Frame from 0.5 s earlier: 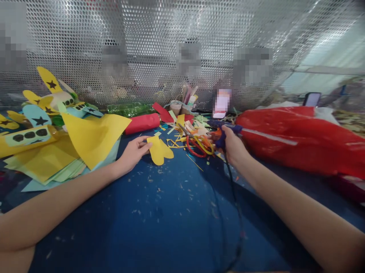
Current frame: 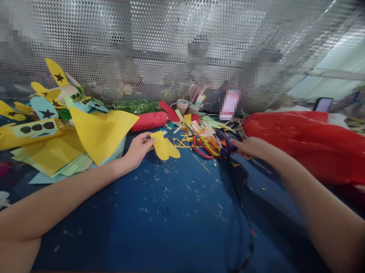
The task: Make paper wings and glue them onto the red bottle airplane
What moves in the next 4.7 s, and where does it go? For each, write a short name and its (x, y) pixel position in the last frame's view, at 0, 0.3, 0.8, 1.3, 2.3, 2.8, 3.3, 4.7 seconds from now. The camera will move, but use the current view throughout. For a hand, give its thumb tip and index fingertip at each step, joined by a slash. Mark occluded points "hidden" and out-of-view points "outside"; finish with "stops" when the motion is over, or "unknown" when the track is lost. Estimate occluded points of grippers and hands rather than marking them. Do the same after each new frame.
yellow paper wing: (160, 146) (161, 147) (162, 150) (165, 154) (165, 156) (164, 155) (165, 155) (167, 157)
left hand: (157, 138)/(157, 135) (159, 139)/(159, 137) (162, 141)/(163, 138) (167, 145)/(169, 141) (166, 142)/(169, 142) (165, 140)/(169, 140) (165, 140)/(169, 140) (166, 146)/(164, 143)

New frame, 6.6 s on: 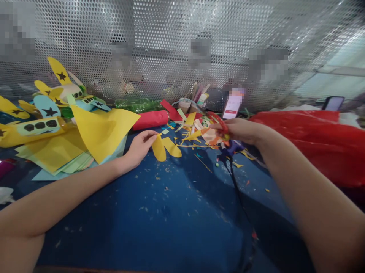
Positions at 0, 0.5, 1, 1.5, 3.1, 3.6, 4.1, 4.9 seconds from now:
red and yellow scissors: (217, 129) (233, 107) (227, 111) (186, 139) (181, 141) (220, 118) (234, 110) (218, 125)
yellow paper wing: (159, 149) (160, 148) (160, 148) (158, 142) (165, 143) (163, 150) (203, 140) (172, 144)
left hand: (157, 136)/(158, 136) (158, 135)/(159, 135) (157, 136)/(159, 135) (154, 132)/(155, 130) (161, 130)/(161, 129) (162, 138)/(164, 136) (205, 128)/(210, 127) (173, 132)/(173, 131)

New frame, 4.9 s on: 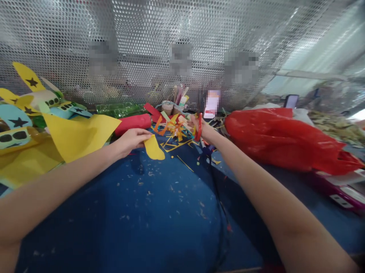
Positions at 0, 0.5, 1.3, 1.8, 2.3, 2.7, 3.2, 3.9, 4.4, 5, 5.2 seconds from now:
red and yellow scissors: (195, 127) (188, 131) (173, 141) stops
yellow paper wing: (153, 148) (136, 161) (138, 171) (139, 168) (141, 167) (140, 165) (144, 160) (141, 153) (124, 151) stops
yellow paper wing: (145, 148) (145, 148) (145, 148) (145, 148) (145, 148) (145, 148) (145, 148) (145, 148) (145, 148) (155, 155) (151, 156)
left hand: (153, 136)/(153, 135) (138, 150)/(137, 147) (142, 157)/(144, 154) (141, 155)/(144, 152) (140, 154)/(144, 152) (141, 154)/(141, 151) (145, 160)/(147, 159) (133, 146)/(138, 142) (128, 145)/(131, 142) (161, 162)/(159, 146) (159, 161)/(158, 143)

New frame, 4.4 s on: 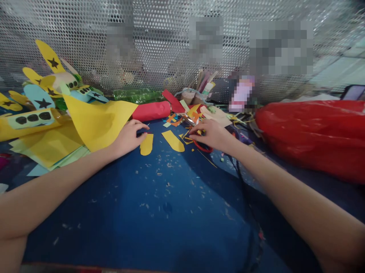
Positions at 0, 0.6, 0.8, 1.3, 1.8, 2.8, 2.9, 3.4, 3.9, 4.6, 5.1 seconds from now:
blue hot glue gun: (241, 137) (241, 137) (241, 137) (241, 137) (241, 137) (241, 137) (241, 137) (241, 137) (243, 136) (266, 130) (244, 137)
yellow paper wing: (173, 141) (177, 145) (172, 146) (169, 131) (172, 128) (176, 143) (170, 144) (170, 141) (178, 144) (179, 148) (182, 147)
left hand: (146, 133)/(149, 130) (182, 154)/(179, 137) (180, 153)/(178, 134) (168, 131)/(168, 126) (174, 127)/(171, 127) (183, 140)/(176, 137) (177, 135)/(174, 135) (172, 130)/(171, 131) (176, 134)/(172, 134) (179, 138)/(176, 137) (181, 137)/(179, 135)
right hand: (190, 135)/(189, 135) (194, 135)/(195, 138) (191, 130)/(191, 132) (185, 129)/(184, 127) (188, 123)/(187, 127) (181, 135)/(179, 136) (183, 132)/(181, 130) (185, 141)/(183, 140) (233, 139)/(247, 153) (242, 133)/(243, 131) (222, 142)/(219, 141)

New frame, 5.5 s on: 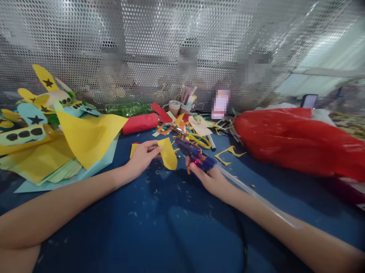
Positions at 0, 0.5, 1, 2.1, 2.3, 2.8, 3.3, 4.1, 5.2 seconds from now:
blue hot glue gun: (198, 157) (189, 163) (187, 162) (188, 161) (191, 158) (207, 149) (230, 142) (224, 149) (224, 149)
yellow paper wing: (168, 154) (170, 159) (170, 158) (169, 157) (169, 156) (168, 154) (165, 155) (160, 151) (166, 158)
left hand: (166, 146)/(165, 144) (168, 150)/(167, 144) (167, 149)/(166, 145) (165, 149)/(165, 144) (164, 148)/(163, 143) (163, 147)/(161, 142) (161, 148)/(158, 142) (157, 144)/(156, 138) (165, 149)/(165, 144)
right hand: (188, 162)/(187, 166) (182, 170)/(184, 171) (180, 169)/(183, 168) (181, 166)/(182, 165) (182, 163)/(183, 165) (198, 151)/(194, 158) (229, 136)/(221, 142) (187, 148)/(188, 149) (173, 142)/(171, 144)

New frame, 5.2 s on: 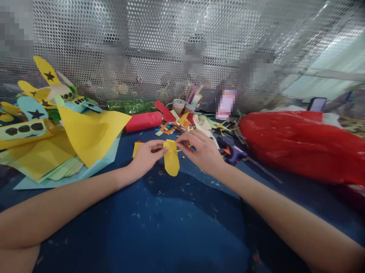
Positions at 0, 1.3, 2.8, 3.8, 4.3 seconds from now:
yellow paper wing: (171, 159) (172, 162) (171, 162) (167, 164) (168, 167)
left hand: (170, 149)/(170, 144) (171, 152)/(171, 146) (170, 147)/(170, 146) (169, 148)/(170, 149) (171, 152)/(172, 155)
right hand: (179, 143)/(176, 144) (176, 146)/(175, 147) (175, 148)/(173, 145) (175, 148)/(175, 149) (174, 152)/(174, 151)

